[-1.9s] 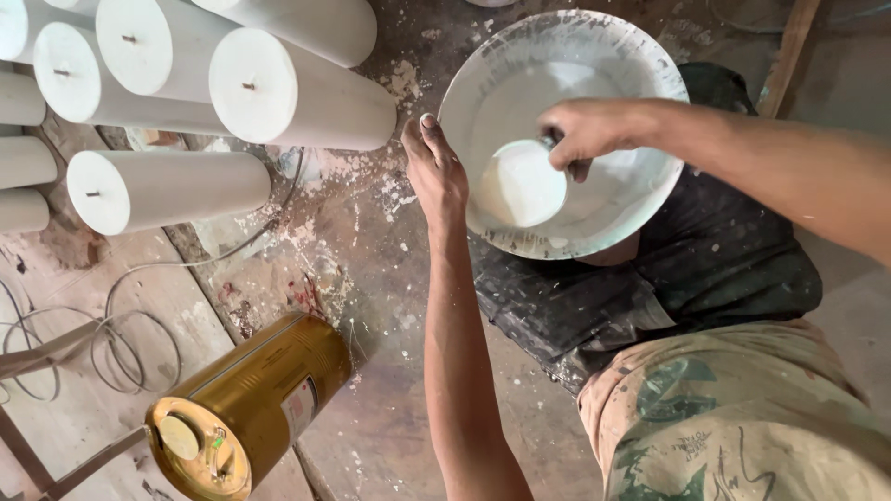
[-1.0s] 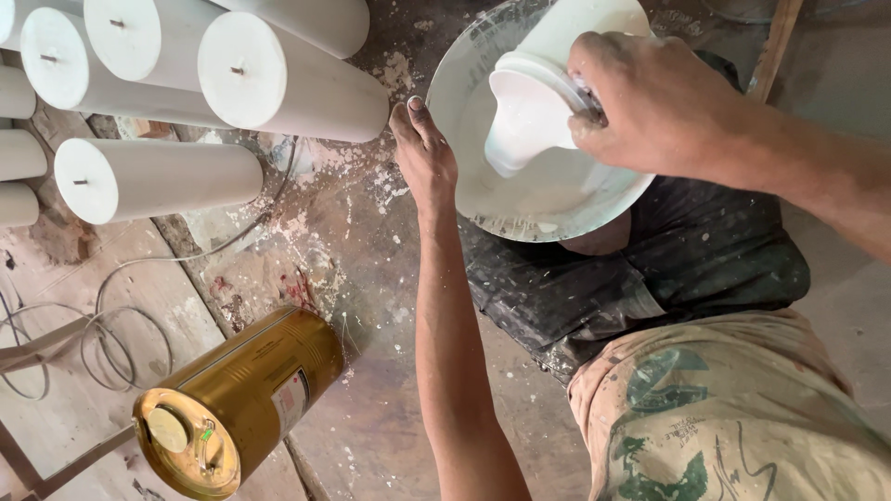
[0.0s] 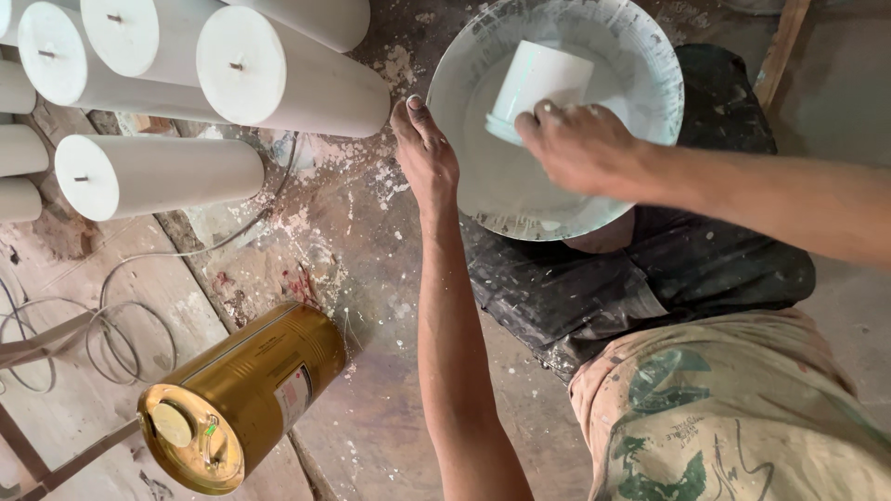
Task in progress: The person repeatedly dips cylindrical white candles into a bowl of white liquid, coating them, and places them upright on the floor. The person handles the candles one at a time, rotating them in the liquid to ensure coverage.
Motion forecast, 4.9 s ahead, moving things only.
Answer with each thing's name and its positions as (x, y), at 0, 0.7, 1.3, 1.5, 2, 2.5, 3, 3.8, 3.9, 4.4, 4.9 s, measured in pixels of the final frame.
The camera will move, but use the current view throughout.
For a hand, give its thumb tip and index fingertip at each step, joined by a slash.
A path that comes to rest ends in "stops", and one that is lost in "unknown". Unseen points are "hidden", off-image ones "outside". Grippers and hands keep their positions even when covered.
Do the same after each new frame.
white plastic mug: (539, 92) (539, 92) (515, 177) (513, 176) (548, 131) (573, 64) (559, 48) (548, 92) (549, 88) (531, 104) (509, 176)
right hand: (551, 143)/(539, 120) (513, 138)/(508, 124) (516, 172)/(522, 168) (528, 162)/(523, 156) (588, 126)/(585, 105) (595, 112)/(603, 73) (574, 134)/(578, 95) (546, 147)/(531, 121) (539, 141)/(527, 119) (504, 154)/(504, 136) (517, 168)/(517, 166)

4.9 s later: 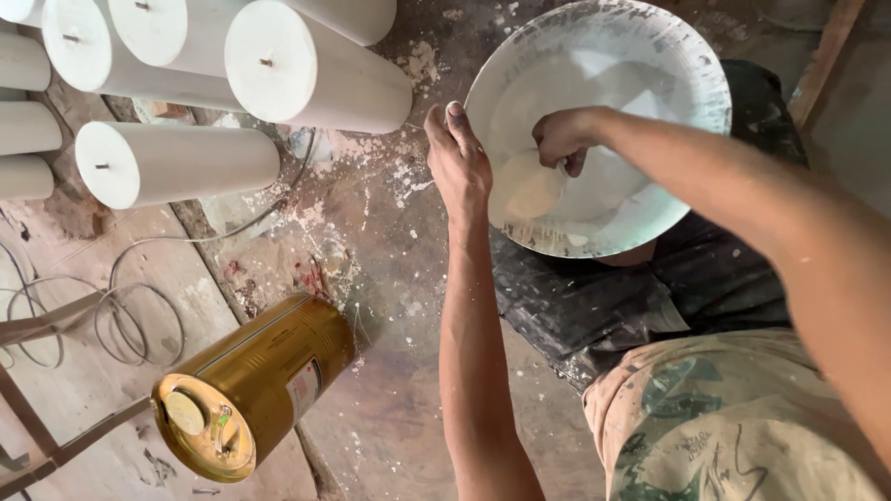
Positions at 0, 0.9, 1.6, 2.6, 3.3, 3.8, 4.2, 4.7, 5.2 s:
white plastic mug: (532, 181) (603, 88) (590, 72) (570, 74) (532, 181) (551, 168) (597, 115) (621, 52) (584, 80)
right hand: (540, 174)/(540, 170) (623, 129)/(634, 91) (592, 155)/(597, 131) (543, 128)/(537, 103) (536, 174)/(536, 168) (578, 157)/(571, 144) (630, 134)/(639, 106) (624, 128)/(639, 90) (609, 163)/(605, 139)

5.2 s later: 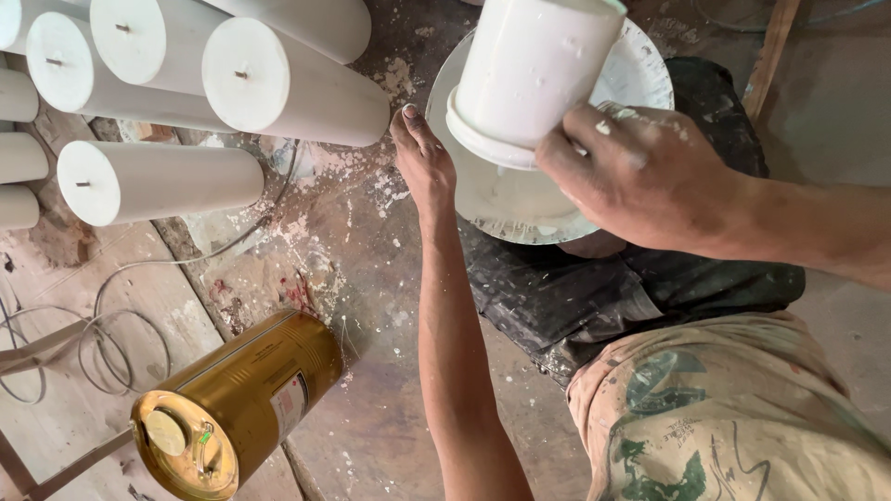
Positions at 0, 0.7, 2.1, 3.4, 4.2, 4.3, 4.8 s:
white plastic mug: (533, 77) (549, 85) (508, 172) (550, 64) (545, 82) (542, 81) (512, 165)
right hand: (563, 154)/(557, 131) (543, 135)/(526, 116) (535, 160)/(530, 149) (562, 144)/(565, 111) (521, 133)/(517, 107) (514, 133)/(514, 109) (497, 166)/(500, 156)

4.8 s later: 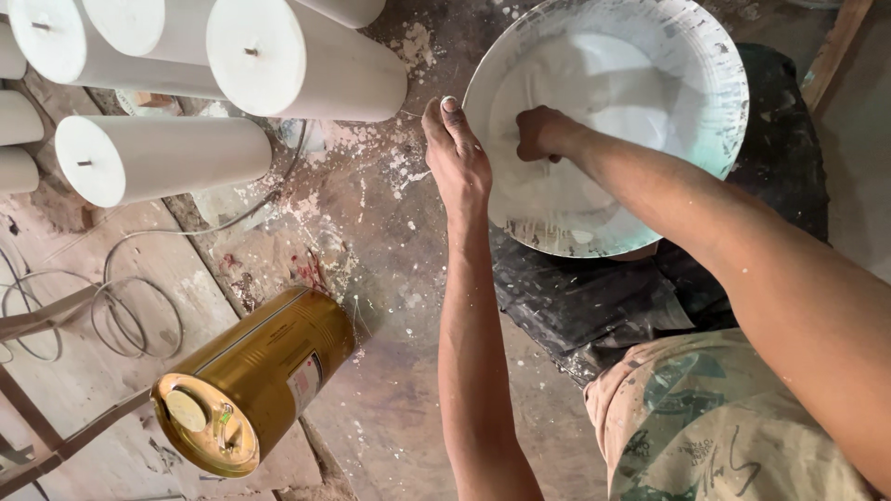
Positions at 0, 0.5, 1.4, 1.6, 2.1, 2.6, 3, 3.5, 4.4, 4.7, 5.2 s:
white plastic mug: (540, 150) (540, 171) (624, 48) (620, 50) (576, 79) (580, 69) (581, 62) (553, 133) (575, 96) (603, 54) (595, 16)
left hand: (444, 103)/(435, 98) (439, 98)/(431, 91) (430, 90)/(432, 84) (430, 90)/(436, 86) (429, 91)/(437, 86) (436, 94)/(430, 85) (441, 99)/(430, 93) (443, 102)/(436, 94) (429, 77)/(428, 81) (426, 74)/(424, 75) (426, 70)/(420, 64)
right hand: (523, 151)/(527, 139) (557, 159)/(550, 152) (637, 115)/(653, 82) (626, 128)/(639, 89) (607, 164)/(588, 141) (577, 127)/(556, 97) (552, 115)/(544, 87) (530, 147)/(529, 132) (599, 91)/(597, 68) (616, 80)/(622, 49) (610, 99)/(615, 63)

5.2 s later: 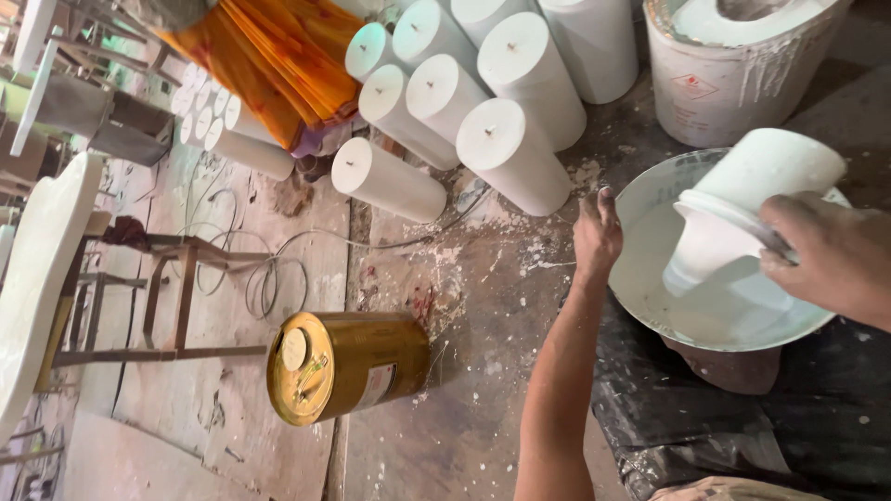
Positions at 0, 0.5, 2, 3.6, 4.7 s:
white plastic mug: (759, 188) (701, 210) (658, 283) (717, 250) (681, 211)
left hand: (609, 184)/(603, 183) (605, 181)/(600, 187) (654, 266)/(642, 258) (691, 254)/(682, 250) (713, 260)/(693, 242)
right hand: (758, 252)/(769, 226) (738, 270)/(714, 244) (730, 254)/(743, 222) (773, 241)/(785, 219) (820, 235)/(812, 222)

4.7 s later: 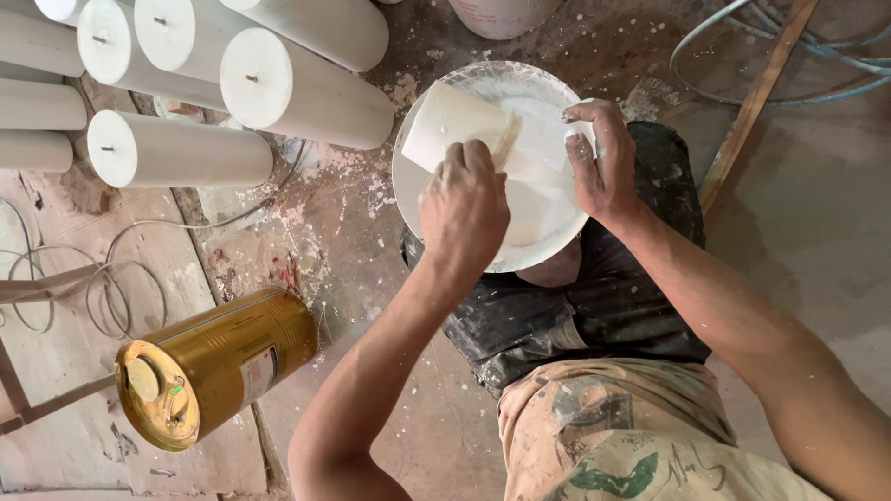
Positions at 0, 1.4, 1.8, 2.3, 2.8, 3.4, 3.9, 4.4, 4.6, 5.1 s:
white plastic mug: (459, 134) (511, 178) (540, 183) (524, 161) (465, 159) (426, 143) (469, 164) (488, 162) (524, 186) (543, 185)
left hand: (498, 177)/(478, 163) (514, 169)/(516, 161) (531, 179)/(521, 178) (499, 156)/(489, 162) (462, 148)/(443, 133) (463, 167)/(459, 123) (511, 155)/(508, 144) (508, 158)/(504, 147) (520, 170)/(522, 165) (522, 193)/(523, 184)
right hand: (572, 134)/(571, 117) (555, 129)/(564, 109) stops

